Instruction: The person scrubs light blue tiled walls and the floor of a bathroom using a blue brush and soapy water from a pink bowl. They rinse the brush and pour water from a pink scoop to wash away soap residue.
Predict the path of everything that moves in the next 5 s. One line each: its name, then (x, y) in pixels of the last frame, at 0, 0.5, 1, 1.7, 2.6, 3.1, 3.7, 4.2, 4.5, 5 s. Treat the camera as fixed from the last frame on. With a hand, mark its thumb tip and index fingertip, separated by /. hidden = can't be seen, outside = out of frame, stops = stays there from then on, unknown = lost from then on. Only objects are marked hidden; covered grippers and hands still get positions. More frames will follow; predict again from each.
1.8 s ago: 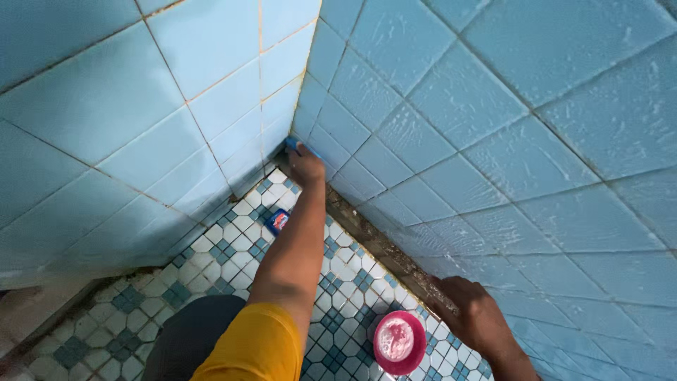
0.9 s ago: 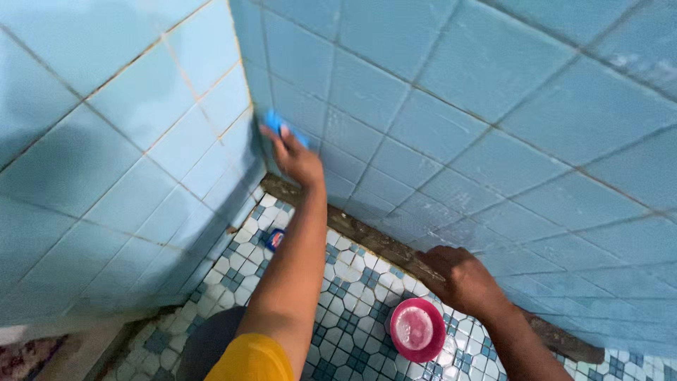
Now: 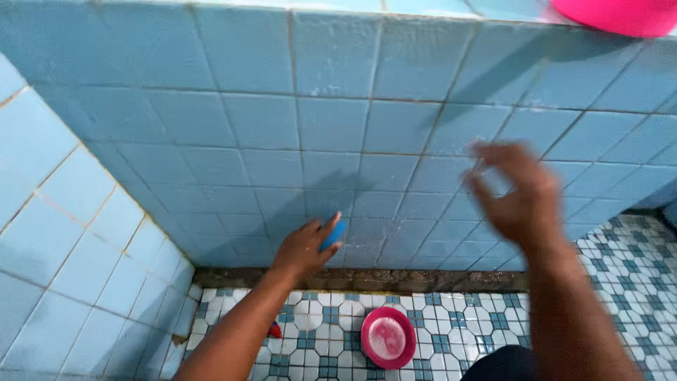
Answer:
blue scrub brush: (333, 233) (387, 198) (476, 142) (551, 214) outside (603, 154) (504, 129) (418, 154) (415, 122) (356, 158)
pink water scoop with handle: (619, 15) (619, 15) outside outside outside outside outside outside hidden outside
left hand: (337, 242)/(336, 209) (396, 214)/(392, 172) (498, 142)/(471, 119) (590, 167)/(476, 193) outside (629, 146)/(566, 178) (493, 91)/(495, 127) (409, 111)/(396, 155) (409, 84)/(410, 126) (346, 128)/(357, 158)
right hand: (472, 175)/(477, 155) (614, 79)/(630, 71) outside outside outside outside outside outside outside outside

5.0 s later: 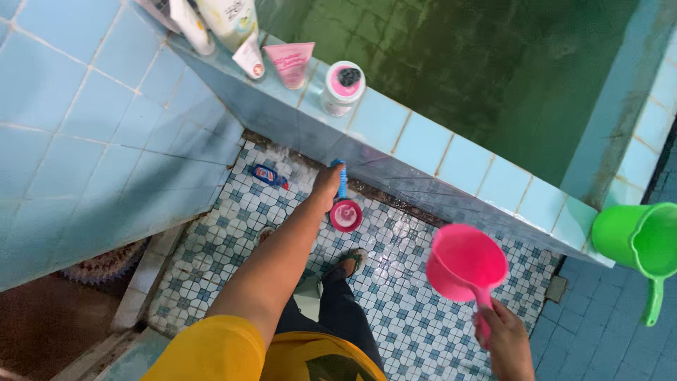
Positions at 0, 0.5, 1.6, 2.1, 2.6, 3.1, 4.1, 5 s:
blue scrub brush: (341, 179) (325, 193) (281, 209) (266, 220) (260, 230) (254, 233) (263, 245) (422, 242)
pink water scoop with handle: (467, 262) (440, 235) (381, 221) (397, 273) (306, 219) (378, 259) (545, 145) (503, 162)
left hand: (343, 165)/(343, 175) (327, 179)/(330, 188) (277, 195)/(283, 203) (264, 206)/(272, 216) (257, 216)/(266, 224) (249, 220)/(256, 228) (261, 231)/(266, 240) (427, 225)/(430, 237)
right hand: (483, 305)/(474, 303) (461, 286)/(455, 271) (397, 292)/(413, 263) (419, 305)/(418, 289) (328, 268)/(320, 246) (385, 291)/(381, 274) (509, 215)/(507, 208) (467, 213)/(468, 218)

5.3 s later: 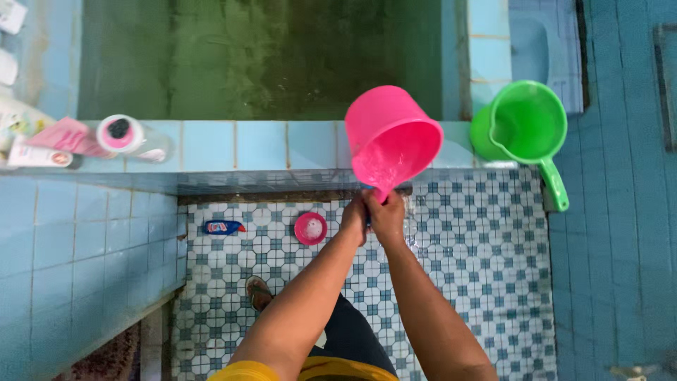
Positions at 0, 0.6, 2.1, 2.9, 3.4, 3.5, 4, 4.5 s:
blue scrub brush: (366, 210) (372, 212) (110, 302) (180, 257) (206, 243) (205, 246) (197, 249) (210, 235)
pink water scoop with handle: (392, 138) (454, 193) (249, 248) (267, 217) (377, 115) (385, 109) (386, 106) hidden
left hand: (364, 189)/(374, 200) (369, 201)/(374, 216) (110, 297)/(115, 300) (179, 253)/(185, 254) (207, 238)/(208, 240) (205, 240)/(207, 243) (200, 245)/(200, 248) (217, 235)/(209, 233)
right hand: (366, 193)/(369, 197) (456, 255)/(460, 268) (226, 281)/(234, 281) (295, 282)/(296, 260) (385, 206)/(380, 190) (401, 202)/(396, 186) (385, 222)/(377, 220) (297, 232)/(302, 225)

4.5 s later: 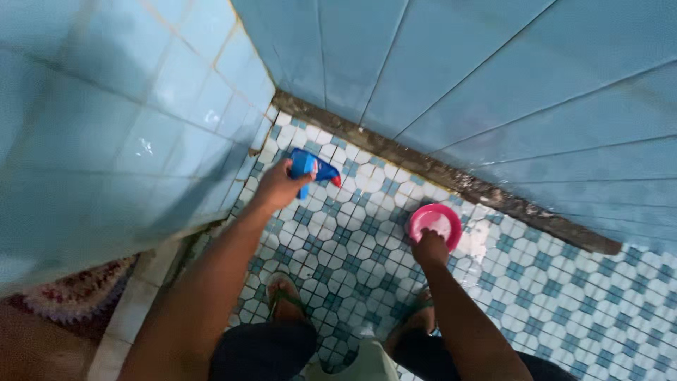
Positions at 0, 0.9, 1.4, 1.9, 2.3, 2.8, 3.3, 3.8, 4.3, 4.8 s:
blue scrub brush: (301, 171) (293, 161) (296, 156) (324, 179) (337, 187) (333, 204) (324, 177) (155, 99) (114, 66) (175, 73)
small pink bowl: (435, 228) (397, 224) (352, 216) (318, 226) stops
left hand: (314, 177)/(299, 169) (305, 172)/(286, 161) (305, 171)/(284, 151) (318, 197)/(314, 168) (323, 196)/(327, 160) (320, 183)/(317, 142) (281, 181)/(271, 147) (209, 190)/(197, 171) (211, 193)/(200, 172) (225, 192)/(214, 171)
right hand: (412, 239)/(422, 233) (376, 234)/(377, 225) (347, 241)/(339, 232) (330, 201)/(334, 171) (336, 204)/(336, 184) (336, 213)/(344, 201) (322, 188)/(328, 186) (159, 141)/(182, 86) (92, 97)/(133, 44) (146, 95)/(186, 52)

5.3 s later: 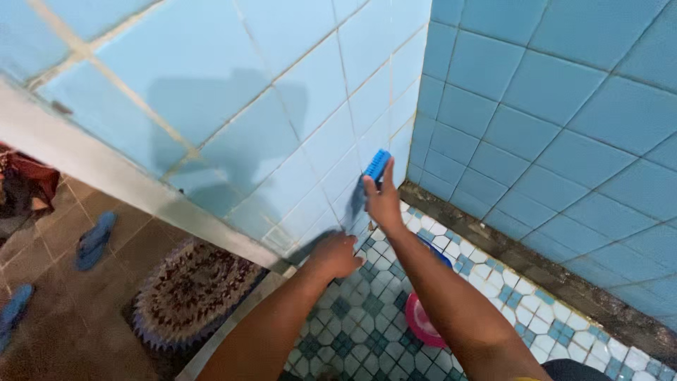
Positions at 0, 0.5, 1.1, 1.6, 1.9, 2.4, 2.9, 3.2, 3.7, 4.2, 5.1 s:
blue scrub brush: (377, 167) (358, 180) (371, 159) (387, 95) (256, 175) (289, 86) (379, 43) (286, 182) (405, 197) (414, 304) (415, 277)
left hand: (360, 263)/(352, 243) (355, 280)/(346, 260) (353, 277)/(345, 257) (362, 276)/(354, 253) (371, 265)/(362, 243) (365, 275)/(358, 248) (365, 276)/(356, 252) (365, 277)/(359, 252) (362, 261)/(355, 239) (368, 263)/(357, 246) (372, 264)/(362, 246)
right hand: (359, 179)/(393, 157) (340, 195)/(368, 169) (350, 173)/(386, 148) (360, 118)/(398, 87) (273, 195)/(286, 145) (283, 141)/(316, 81) (346, 80)/(395, 29) (298, 200)/(301, 164) (402, 210)/(408, 200) (428, 314)/(424, 296) (416, 291)/(426, 275)

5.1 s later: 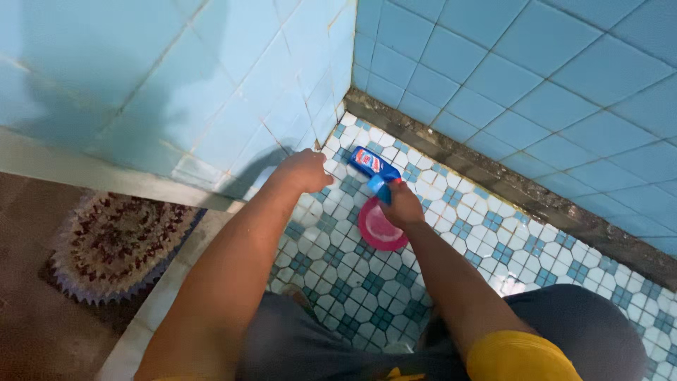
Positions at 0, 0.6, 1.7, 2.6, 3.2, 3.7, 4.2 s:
blue scrub brush: (380, 189) outside (336, 66) (371, 148) (380, 247) (406, 271) (443, 286)
small pink bowl: (384, 223) (384, 223) (384, 223) (384, 223) (384, 223) (419, 272) (454, 298)
left hand: (333, 181)/(321, 162) (311, 149)/(295, 101) (299, 149)/(296, 120) (322, 167)/(312, 158) (388, 197)/(383, 186) (409, 225)/(398, 209) (461, 235)/(447, 220)
right hand: (381, 204)/(391, 187) outside (327, 49)/(348, 41) (368, 159)/(376, 156) (380, 265)/(391, 249) (411, 292)/(416, 278) (449, 302)/(458, 291)

